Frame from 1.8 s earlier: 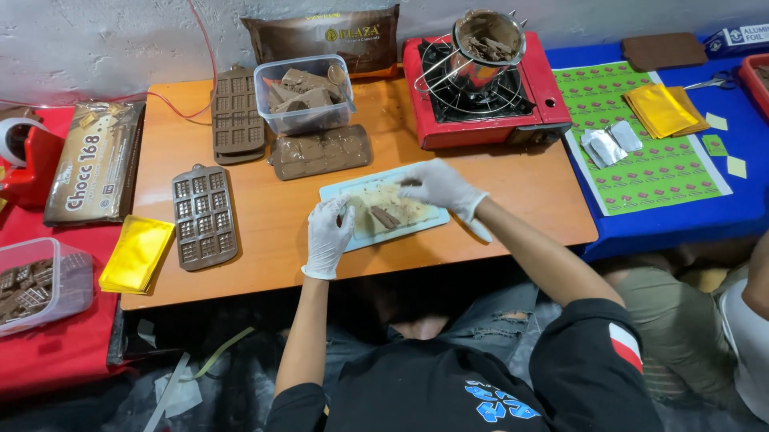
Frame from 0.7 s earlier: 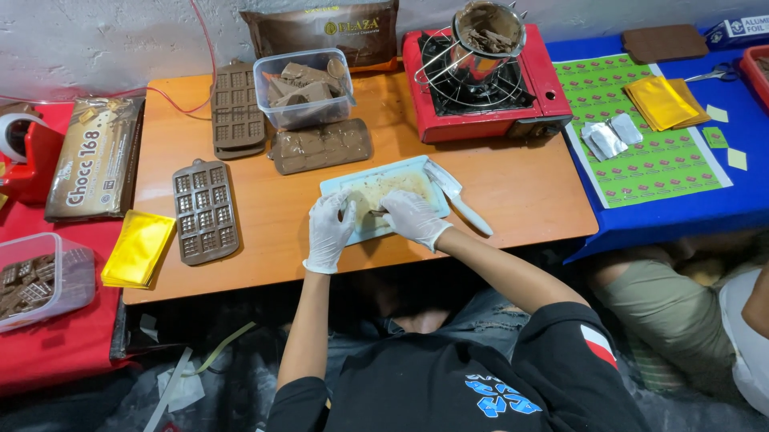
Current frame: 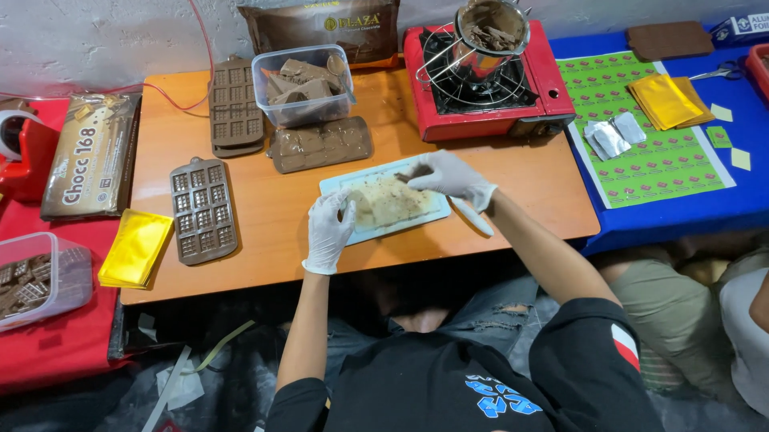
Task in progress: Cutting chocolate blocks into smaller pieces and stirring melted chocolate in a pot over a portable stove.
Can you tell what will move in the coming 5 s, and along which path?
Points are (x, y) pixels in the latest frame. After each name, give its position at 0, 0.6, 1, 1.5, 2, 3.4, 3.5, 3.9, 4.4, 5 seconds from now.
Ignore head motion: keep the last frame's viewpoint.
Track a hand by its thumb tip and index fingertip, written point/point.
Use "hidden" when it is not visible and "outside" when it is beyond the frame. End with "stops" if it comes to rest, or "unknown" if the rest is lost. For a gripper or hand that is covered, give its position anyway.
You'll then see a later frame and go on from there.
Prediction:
cut chocolate pieces: (408, 176) (498, 7) hidden hidden hidden hidden hidden hidden hidden hidden
metal spoon: hidden hidden hidden hidden hidden (431, 80) (474, 66) outside (546, 4) outside
left hand: (352, 205)/(349, 193) (349, 204)/(348, 191) (349, 205)/(348, 191) (353, 206)/(351, 195) (354, 205)/(354, 198) (373, 183)/(367, 160) (387, 166)/(380, 139) (451, 92)/(423, 48) (450, 73)/(429, 71) (451, 74)/(428, 71)
right hand: (405, 189)/(405, 181) (497, 15)/(499, 11) (486, 15)/(481, 16) (410, 195)/(414, 190) (360, 108)/(363, 117) (452, 95)/(450, 104) (499, 84)/(499, 93) (586, 22)/(580, 24) outside outside

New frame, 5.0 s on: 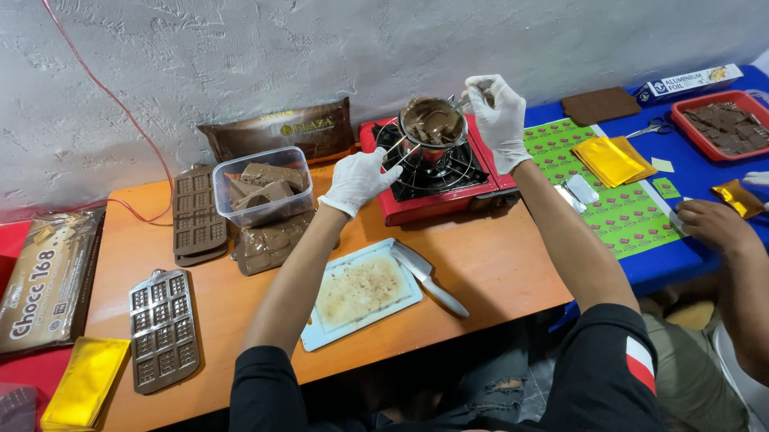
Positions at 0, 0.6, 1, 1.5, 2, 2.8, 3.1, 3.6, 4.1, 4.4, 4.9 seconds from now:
metal spoon: (459, 106) (448, 115) (455, 110) (446, 116) (454, 109) (452, 108) (465, 108) (458, 106) (457, 116) (453, 116) (460, 113)
right hand: (471, 87)/(468, 83) (455, 98)/(453, 95) (464, 92)/(461, 88) (453, 93)/(452, 91) (463, 93)/(463, 89) (461, 95)/(457, 93) (475, 88)/(472, 86) (471, 91)/(468, 89) (473, 95)/(470, 94) (464, 99)/(462, 96) (473, 95)/(470, 90)

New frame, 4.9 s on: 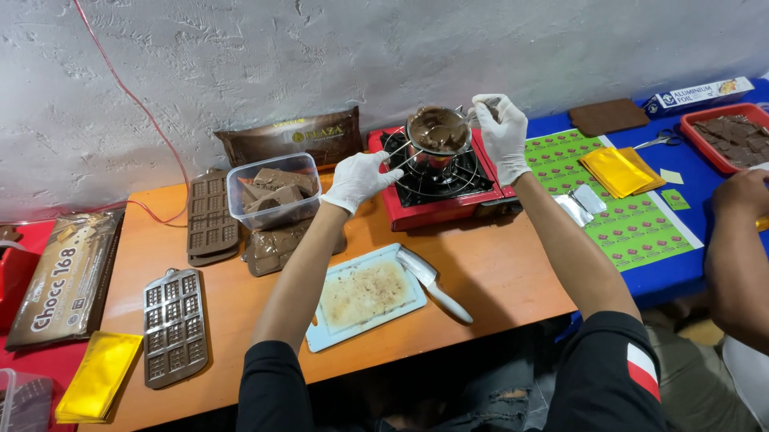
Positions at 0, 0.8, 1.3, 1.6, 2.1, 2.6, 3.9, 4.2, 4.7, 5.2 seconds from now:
metal spoon: (464, 121) (457, 128) (438, 130) (455, 122) (456, 113) (463, 120) (454, 112) (464, 118) (454, 121) (462, 119)
right hand: (477, 104)/(474, 100) (467, 113)/(464, 112) (448, 120)/(445, 122) (459, 107)/(455, 106) (467, 96)/(464, 94) (475, 103)/(470, 101) (461, 97)/(457, 96) (466, 98)/(464, 96) (458, 104)/(456, 105) (474, 113)/(477, 104)

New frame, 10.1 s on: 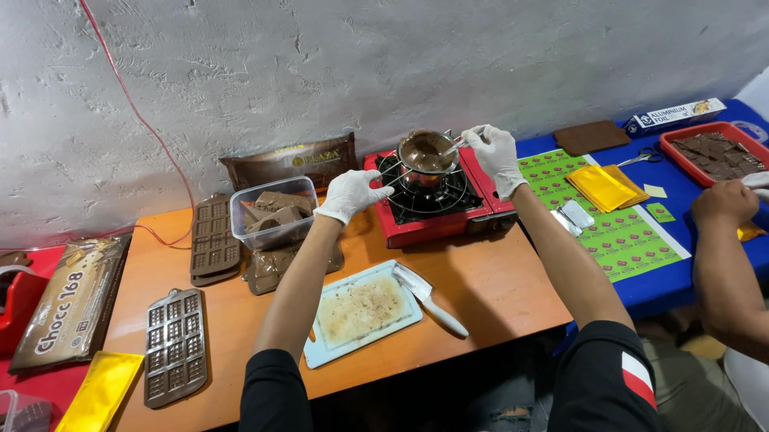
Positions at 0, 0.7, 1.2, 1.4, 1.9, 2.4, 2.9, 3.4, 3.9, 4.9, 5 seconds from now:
right hand: (466, 134)/(463, 138) (453, 139)/(455, 135) (457, 132)/(456, 130) (462, 128)/(462, 127) (451, 138)/(452, 134) (456, 129)/(455, 129) (457, 135)/(458, 136) (450, 133)/(452, 134) (463, 132)/(461, 131) stops

